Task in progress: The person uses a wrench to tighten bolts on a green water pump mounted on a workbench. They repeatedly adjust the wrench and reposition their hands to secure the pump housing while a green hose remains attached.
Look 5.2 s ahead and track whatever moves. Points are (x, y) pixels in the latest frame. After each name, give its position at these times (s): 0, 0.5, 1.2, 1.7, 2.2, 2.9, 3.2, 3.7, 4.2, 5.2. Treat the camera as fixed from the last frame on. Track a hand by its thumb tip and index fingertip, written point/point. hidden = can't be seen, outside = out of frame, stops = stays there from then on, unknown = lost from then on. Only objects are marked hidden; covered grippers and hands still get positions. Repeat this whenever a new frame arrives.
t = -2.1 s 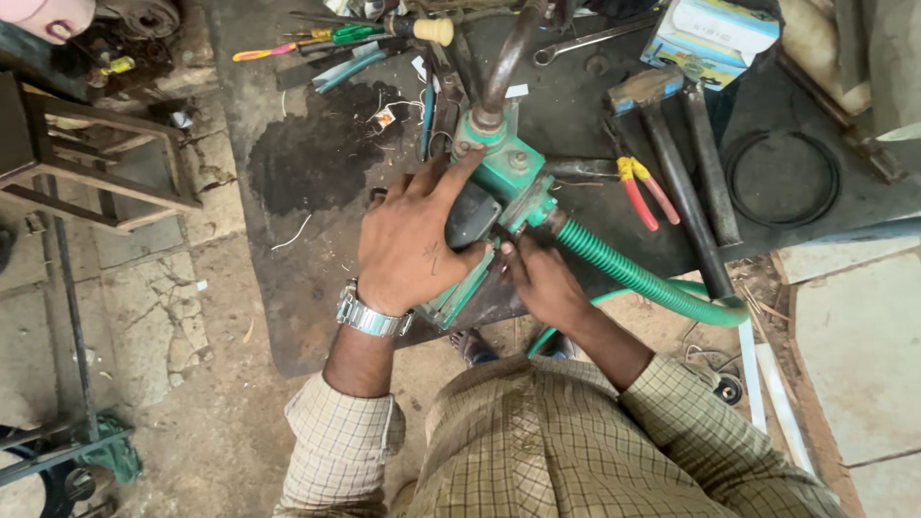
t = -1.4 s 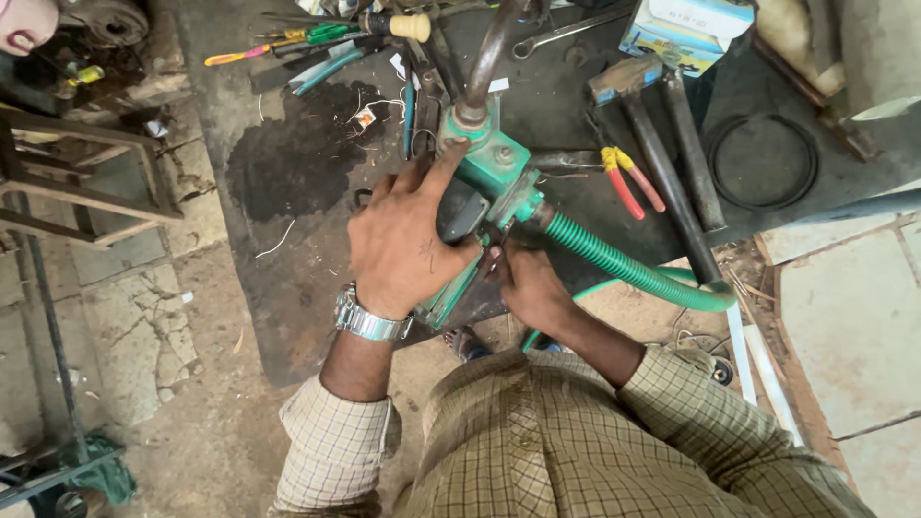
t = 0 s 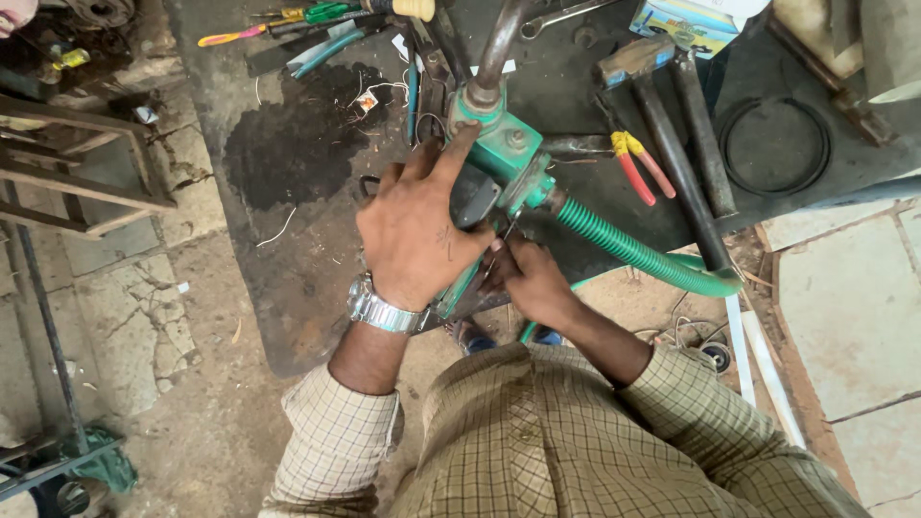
green water pump: (486, 184) (493, 178) (504, 202) (452, 232) (437, 238) (436, 242) (432, 239) (435, 245) (440, 242) (442, 239)
small steel wrench: (502, 240) (502, 242) (601, 279) (591, 189) (570, 177) (547, 162) (545, 186) (533, 198) (538, 183) (547, 168)
left hand: (486, 231)/(468, 120) (485, 230)/(473, 119) (567, 6)/(530, 13) (454, 70)/(443, 73) (461, 78)/(446, 83) (455, 70)/(442, 97) (448, 76)/(436, 88) (451, 79)/(437, 91) (453, 77)/(436, 103) (455, 78)/(443, 91)
right hand: (493, 242)/(486, 250) (495, 246)/(481, 266) (598, 289)/(591, 279) (569, 190)/(568, 182) (540, 182)/(544, 167) (565, 127)/(562, 117) (571, 163)/(574, 149) (542, 181)/(541, 172) (546, 168)/(544, 164) (561, 132)/(562, 126)

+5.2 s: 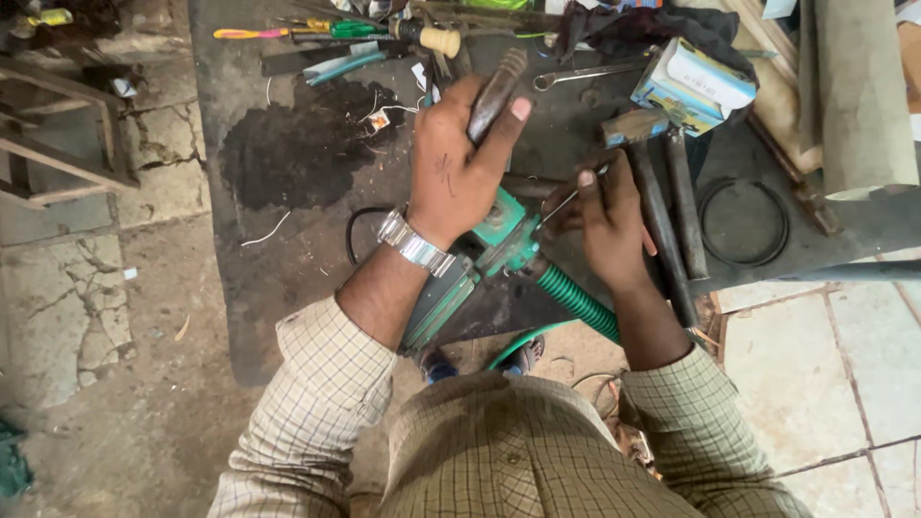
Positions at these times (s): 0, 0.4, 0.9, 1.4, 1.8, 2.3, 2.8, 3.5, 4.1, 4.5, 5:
small steel wrench: (567, 199) (569, 197) (575, 206) (557, 218) (555, 215) (562, 202) (562, 200) (531, 252) (507, 292) (501, 287) (503, 280)
left hand: (524, 99)/(503, 109) (523, 99)/(501, 111) (517, 101)/(499, 98) (522, 102)/(496, 101) (524, 118)/(498, 102) (525, 121)/(501, 104) (528, 120)/(503, 100) (521, 117)/(503, 79) (518, 111)/(506, 60) (522, 111)/(509, 72) (523, 111)/(508, 97)
right hand: (586, 167)/(586, 163) (588, 162)/(585, 158) (603, 186)/(604, 177) (570, 198)/(572, 195) (572, 195)/(570, 191) (582, 177)/(582, 174) (583, 176)/(581, 166) (639, 218)/(642, 202) (518, 325)/(506, 304) (502, 301)/(494, 309) (503, 287)/(490, 297)

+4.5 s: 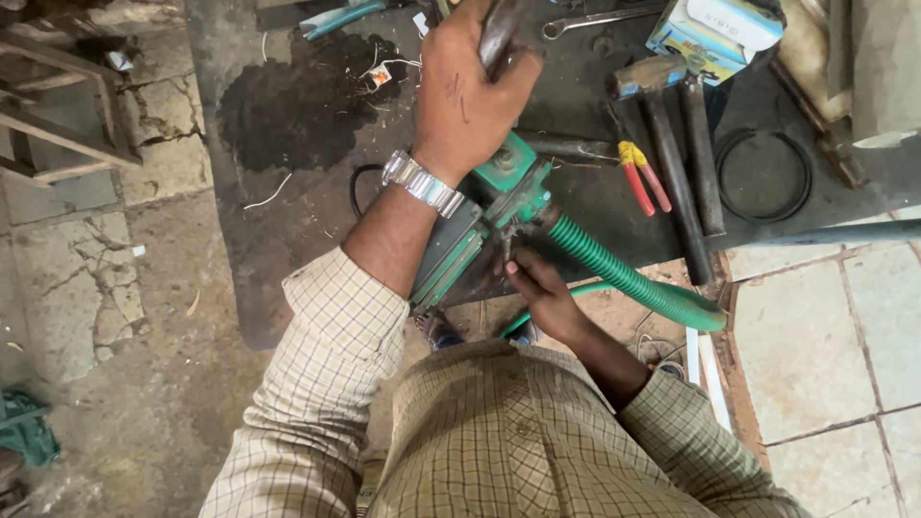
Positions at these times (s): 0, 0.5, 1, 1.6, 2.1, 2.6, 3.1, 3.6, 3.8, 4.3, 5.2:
green water pump: (485, 200) (489, 199) (490, 196) (488, 194) (487, 196) (482, 196) (483, 195) (482, 198) (489, 195) (481, 196) (531, 177)
small steel wrench: (507, 250) (508, 242) (508, 230) hidden hidden (643, 235) (568, 158) (557, 166) (560, 168) (573, 200) (595, 260)
left hand: (528, 50)/(515, 7) (530, 51)/(514, 36) (537, 43)/(505, 50) (533, 17)/(510, 38) (536, 21)/(510, 36) (536, 11)/(505, 42) (537, 16)/(513, 33) (543, 16)/(527, 19) (544, 20)/(529, 10) (545, 13)/(526, 4) (510, 232)/(520, 84)
right hand: (507, 264)/(499, 272) (509, 248)/(495, 259) (507, 237)/(495, 241) (494, 235)/(494, 238) (491, 236)/(494, 246) (574, 264)/(568, 256) (584, 164)/(567, 146) (583, 166)/(568, 152) (586, 165)/(571, 150) (631, 151)/(621, 149) (575, 265)/(588, 257)

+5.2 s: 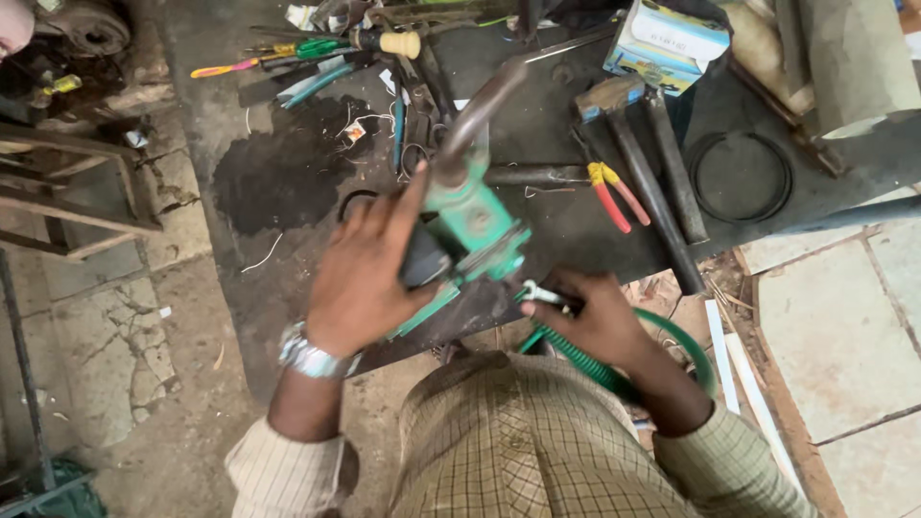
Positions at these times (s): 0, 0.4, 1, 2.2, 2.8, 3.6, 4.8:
green water pump: (449, 237) (440, 244) (433, 252) (489, 220) (490, 213) (487, 218) (477, 227)
small steel wrench: (547, 296) (550, 285) (529, 227) (535, 138) (528, 146) hidden hidden
left hand: (443, 288)/(416, 158) (436, 298)/(398, 169) (445, 289)/(390, 186) (506, 267)/(459, 147) (511, 256)/(460, 144) (485, 265)/(426, 181) (472, 277)/(415, 192)
right hand: (526, 305)/(541, 293) (547, 288)/(550, 281) (540, 211)/(528, 187) (547, 136)/(545, 133) (533, 144)/(524, 137) (554, 141)/(558, 130) (552, 139)/(558, 120)

